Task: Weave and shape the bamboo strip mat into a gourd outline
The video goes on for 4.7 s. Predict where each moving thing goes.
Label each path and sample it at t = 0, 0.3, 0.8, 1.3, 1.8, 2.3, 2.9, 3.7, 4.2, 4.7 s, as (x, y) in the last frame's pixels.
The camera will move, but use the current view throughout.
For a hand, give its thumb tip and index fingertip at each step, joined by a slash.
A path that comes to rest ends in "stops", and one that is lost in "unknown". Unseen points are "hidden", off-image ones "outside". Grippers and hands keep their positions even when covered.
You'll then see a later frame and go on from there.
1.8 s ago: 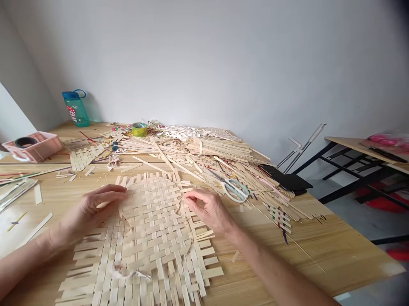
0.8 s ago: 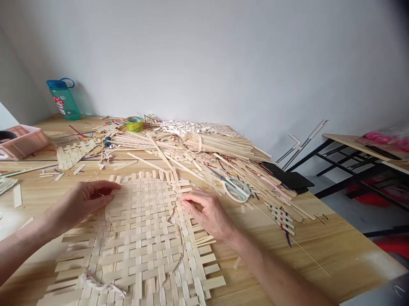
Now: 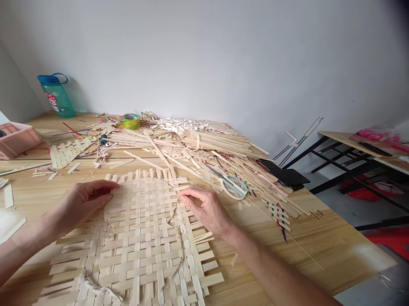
square woven bamboo mat: (133, 238) (133, 238) (136, 237) (133, 245) (146, 243) (149, 243) (146, 240) stops
gourd-shaped woven template: (137, 231) (137, 231) (141, 232) (139, 238) (148, 233) (152, 232) (148, 231) stops
left hand: (114, 193)/(116, 188) (115, 195)/(117, 191) (113, 201)/(110, 201) unknown
right hand: (183, 196)/(178, 202) (185, 191)/(179, 194) (187, 190)/(181, 190) (161, 286)/(146, 241) (189, 216)/(167, 210) (127, 209)/(126, 192) (127, 211)/(127, 192) (127, 212)/(127, 192) (126, 212)/(127, 192) (126, 210)/(131, 193)

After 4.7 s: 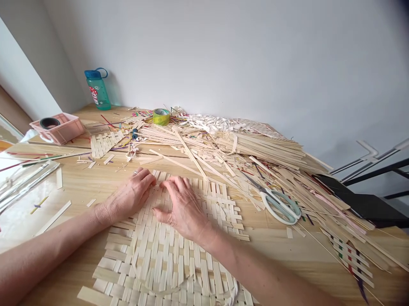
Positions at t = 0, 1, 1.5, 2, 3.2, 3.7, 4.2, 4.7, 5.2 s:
left hand: (149, 184)/(154, 190) (144, 188)/(152, 185) (144, 187)/(151, 183) (148, 177)/(142, 183) (148, 179)/(143, 184) (149, 181)/(155, 183) (158, 182)/(158, 185) (157, 181)/(160, 185) (140, 182)/(152, 178)
right hand: (154, 209)/(159, 191) (151, 211)/(160, 183) (152, 210)/(159, 186) (151, 211)/(157, 184) (151, 211)/(153, 180) (152, 209)/(157, 177) (151, 210)/(159, 181) (150, 209)/(160, 181) (161, 198)/(160, 184)

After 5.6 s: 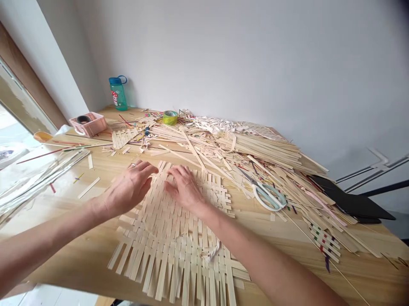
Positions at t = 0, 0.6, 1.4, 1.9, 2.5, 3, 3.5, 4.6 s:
square woven bamboo mat: (176, 223) (181, 222) (155, 225) (154, 226) (153, 221) (153, 221) (153, 224) (155, 225)
gourd-shaped woven template: (178, 215) (181, 216) (156, 222) (156, 223) (155, 218) (155, 218) (154, 220) (162, 222)
left hand: (148, 179)/(157, 178) (140, 261)/(152, 259) (120, 173)/(130, 174) (149, 186)/(155, 182) (158, 180)/(159, 166) (156, 177)/(158, 167) (137, 168)/(142, 166) (151, 198)/(145, 195)
right hand: (166, 183)/(165, 176) (183, 179)/(183, 172) (204, 221)/(213, 229) (164, 177)/(155, 167) (158, 176)/(156, 169) (159, 174)/(156, 168) (164, 197)/(160, 181) (185, 280)/(183, 248)

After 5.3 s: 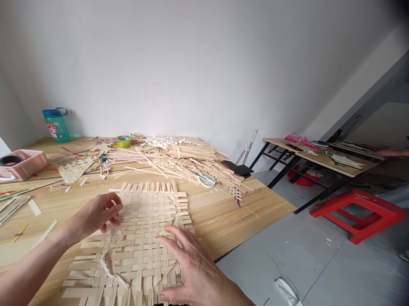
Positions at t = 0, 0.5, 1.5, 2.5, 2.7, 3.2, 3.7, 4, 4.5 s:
left hand: (129, 207)/(119, 210) (108, 196)/(104, 198) (109, 201)/(105, 204) (108, 201)/(106, 204) (109, 201)/(106, 203) (114, 201)/(106, 203) (106, 199)/(104, 201) (116, 194)/(116, 191) (141, 225)/(145, 211)
right hand: (162, 304)/(155, 242) (168, 274)/(155, 245) (168, 269)/(156, 247) (173, 265)/(161, 245) (173, 264)/(161, 247) (174, 263)/(161, 250) (178, 268)/(169, 251) (171, 294)/(171, 264) (171, 295)/(172, 261)

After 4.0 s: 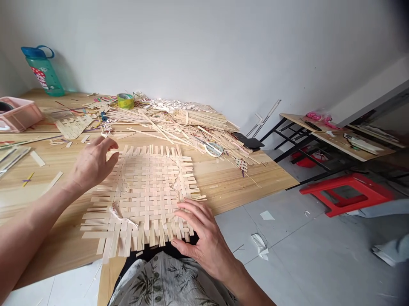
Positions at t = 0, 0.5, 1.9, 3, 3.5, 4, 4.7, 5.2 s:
square woven bamboo mat: (146, 192) (148, 189) (150, 184) stops
gourd-shaped woven template: (150, 188) (152, 185) (152, 180) stops
left hand: (118, 152)/(118, 150) (145, 182)/(148, 171) (135, 224)/(143, 219) (135, 224)/(145, 222) (108, 231)/(116, 231) (114, 228)/(124, 229) (117, 226)/(124, 229) (109, 223)/(119, 224)
right hand: (172, 236)/(174, 215) (172, 237)/(174, 213) (152, 225)/(154, 217) (153, 221)/(155, 212) (141, 228)/(142, 217) (142, 222)/(142, 214) (141, 223)/(142, 216) (132, 222)/(125, 223)

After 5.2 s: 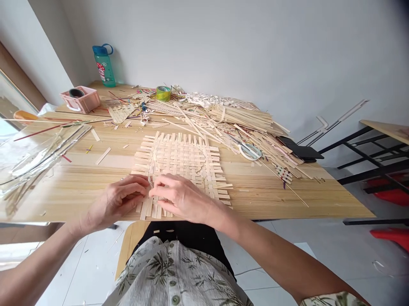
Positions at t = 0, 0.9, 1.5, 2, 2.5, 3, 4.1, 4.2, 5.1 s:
right hand: (159, 199)/(153, 199) (158, 192)/(148, 199) (157, 191)/(147, 199) (151, 192)/(149, 197) (156, 201)/(147, 204) (153, 210)/(152, 216) (153, 213)/(150, 214) (152, 217)/(150, 218) (144, 217)/(143, 219)

